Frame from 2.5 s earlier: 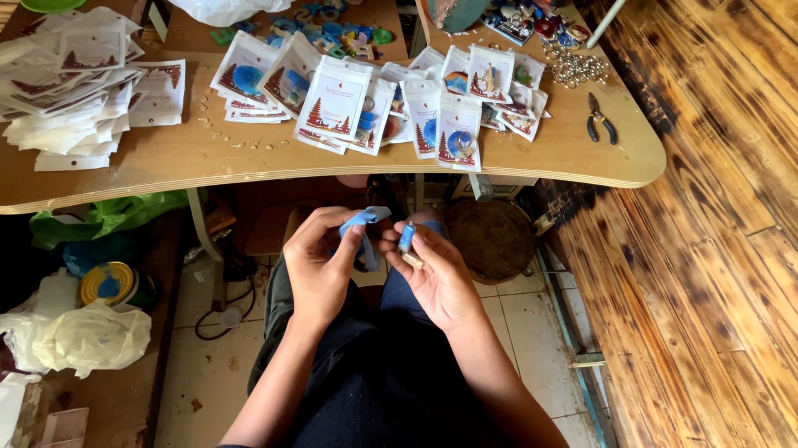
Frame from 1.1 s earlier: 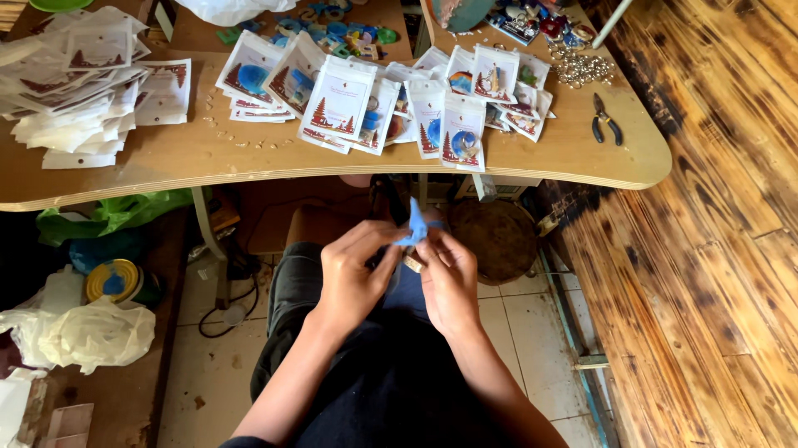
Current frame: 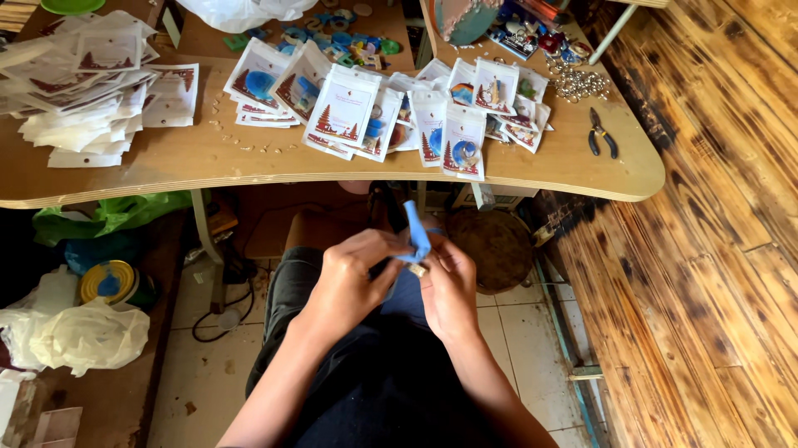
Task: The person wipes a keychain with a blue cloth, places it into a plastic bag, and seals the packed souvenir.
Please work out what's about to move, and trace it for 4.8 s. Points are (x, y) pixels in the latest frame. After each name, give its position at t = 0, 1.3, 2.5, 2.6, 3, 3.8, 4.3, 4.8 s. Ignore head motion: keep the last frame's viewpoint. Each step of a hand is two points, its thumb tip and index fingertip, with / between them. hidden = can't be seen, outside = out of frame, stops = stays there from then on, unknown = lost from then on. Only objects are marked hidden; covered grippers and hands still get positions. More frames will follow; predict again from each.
blue cloth: (415, 234) (375, 246) (405, 244) (401, 246) (389, 249) (414, 241) (398, 254) (390, 263)
blue and wood letter keychain: (418, 263) (436, 246) (416, 264) (419, 265) (408, 269) (417, 265) (403, 275) (463, 247)
left hand: (406, 256)/(414, 251) (370, 247)/(367, 244) (394, 244)/(403, 229) (399, 250)/(410, 233) (404, 245)/(400, 240) (409, 254)/(409, 257) (401, 247)/(400, 249) (407, 260)/(404, 260)
right hand: (418, 245)/(415, 243) (445, 236)/(430, 228) (420, 244)/(415, 248) (420, 243)/(413, 247) (414, 250)/(409, 246) (424, 247)/(419, 234) (408, 255)/(406, 244) (469, 235)/(459, 226)

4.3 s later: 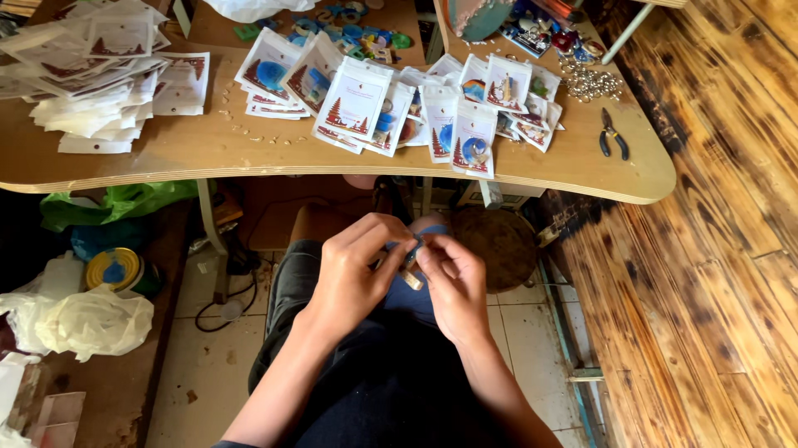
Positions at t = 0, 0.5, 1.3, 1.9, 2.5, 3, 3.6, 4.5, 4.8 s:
blue cloth: (409, 248) (401, 257) (426, 246) (433, 239) (430, 238) (395, 240) (498, 192) (498, 170) (536, 161)
blue and wood letter keychain: (411, 269) (474, 242) (421, 277) (438, 253) (433, 254) (474, 246) (455, 270) (442, 273) (441, 274)
printed pouch with round blue keychain: (474, 139) (474, 139) (474, 139) (474, 139) (474, 139) (474, 139) (498, 130) (499, 116) (494, 116)
left hand: (412, 240)/(411, 243) (418, 254)/(414, 254) (427, 254)/(426, 252) (429, 258)/(428, 257) (425, 252)/(426, 253) (391, 231)/(394, 232) (497, 192)/(501, 174) (486, 160)/(487, 154) (529, 152)/(524, 150)
right hand: (417, 249)/(415, 238) (480, 231)/(469, 222) (424, 255)/(418, 246) (447, 237)/(444, 226) (440, 239)/(437, 226) (482, 240)/(467, 232) (457, 268)/(455, 262) (448, 269)/(441, 266) (446, 270)/(438, 265)

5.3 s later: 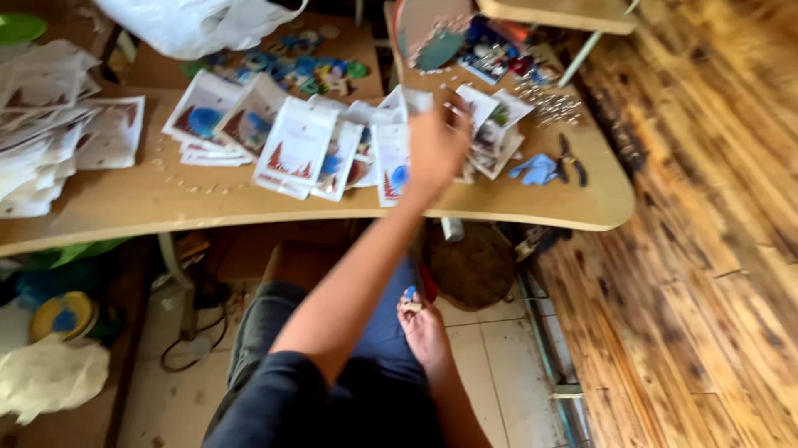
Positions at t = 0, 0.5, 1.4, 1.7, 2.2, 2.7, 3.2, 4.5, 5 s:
blue and wood letter keychain: (410, 299) (407, 299) (408, 301) (412, 295) (412, 278) (407, 270) (364, 299) (348, 330) (331, 346)
white printed zip pouch: (297, 142) (297, 142) (219, 152) (277, 268) (311, 334) (321, 356) (328, 367) stops
left hand: (460, 114)/(463, 109) (319, 119)/(271, 126) (193, 126)/(235, 86) (237, 220)/(302, 197) (262, 278)/(344, 279) (275, 303)/(375, 337) (292, 305)/(387, 353) (299, 290)/(381, 322) (304, 297)/(381, 340)
right hand: (417, 296)/(410, 294) (412, 294)/(407, 294) (412, 295)/(409, 297) (415, 292)/(408, 288) (423, 276)/(410, 261) (424, 261)/(422, 242) (381, 291)/(378, 273) (359, 321)/(353, 305) (342, 336)/(338, 324)

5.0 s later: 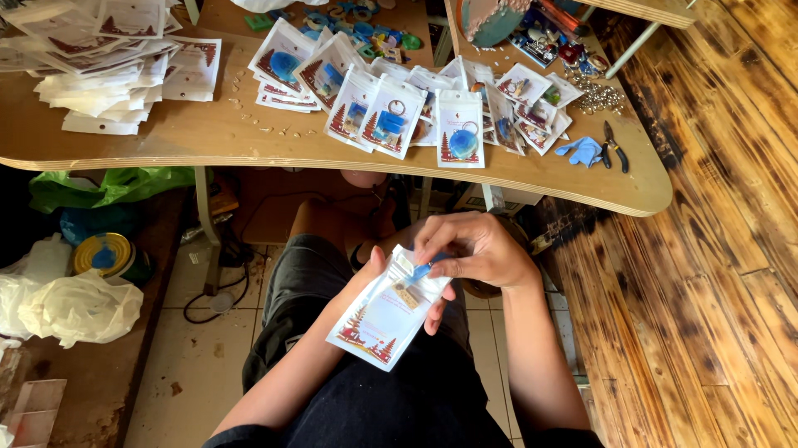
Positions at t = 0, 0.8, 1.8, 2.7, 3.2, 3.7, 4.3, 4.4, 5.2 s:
blue and wood letter keychain: (414, 283) (409, 300) (395, 303) (384, 312) (388, 316) (388, 315) (389, 278) (393, 279) (407, 294)
white printed zip pouch: (389, 309) (391, 306) (395, 299) (392, 293) (394, 296) (392, 294) (386, 254) (389, 256) (416, 268)
left hand: (373, 245)/(443, 292) (391, 246)/(441, 288) (392, 239)/(446, 280) (399, 226)/(440, 254) (399, 229)/(442, 250) (402, 239)/(444, 245) (359, 205)/(408, 202) (353, 206)/(416, 211) (411, 238)/(402, 260)
right hand: (425, 274)/(421, 263) (430, 279)/(423, 277) (429, 271)/(403, 286) (441, 234)/(390, 293) (430, 251)/(387, 280) (438, 251)/(393, 283) (416, 269)/(416, 277) (418, 266)/(419, 275) (429, 238)/(431, 247)

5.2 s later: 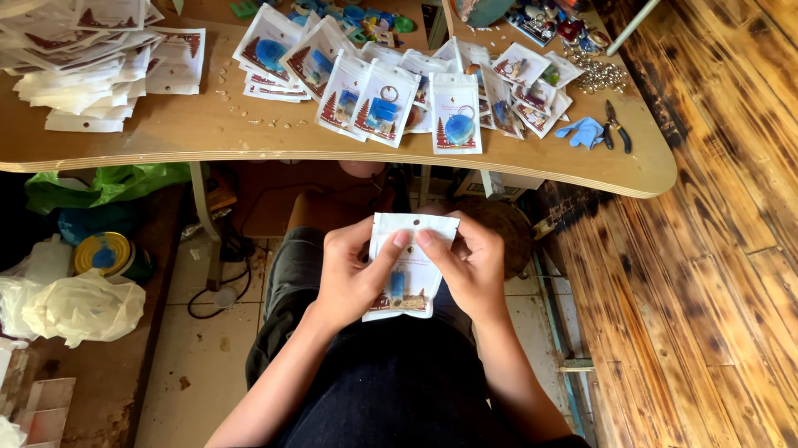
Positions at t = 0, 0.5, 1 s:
left hand: (402, 234)/(394, 257) (389, 236)/(389, 267) (365, 218)/(375, 255)
right hand: (421, 234)/(424, 242) (436, 238)/(429, 254) (459, 217)/(425, 255)

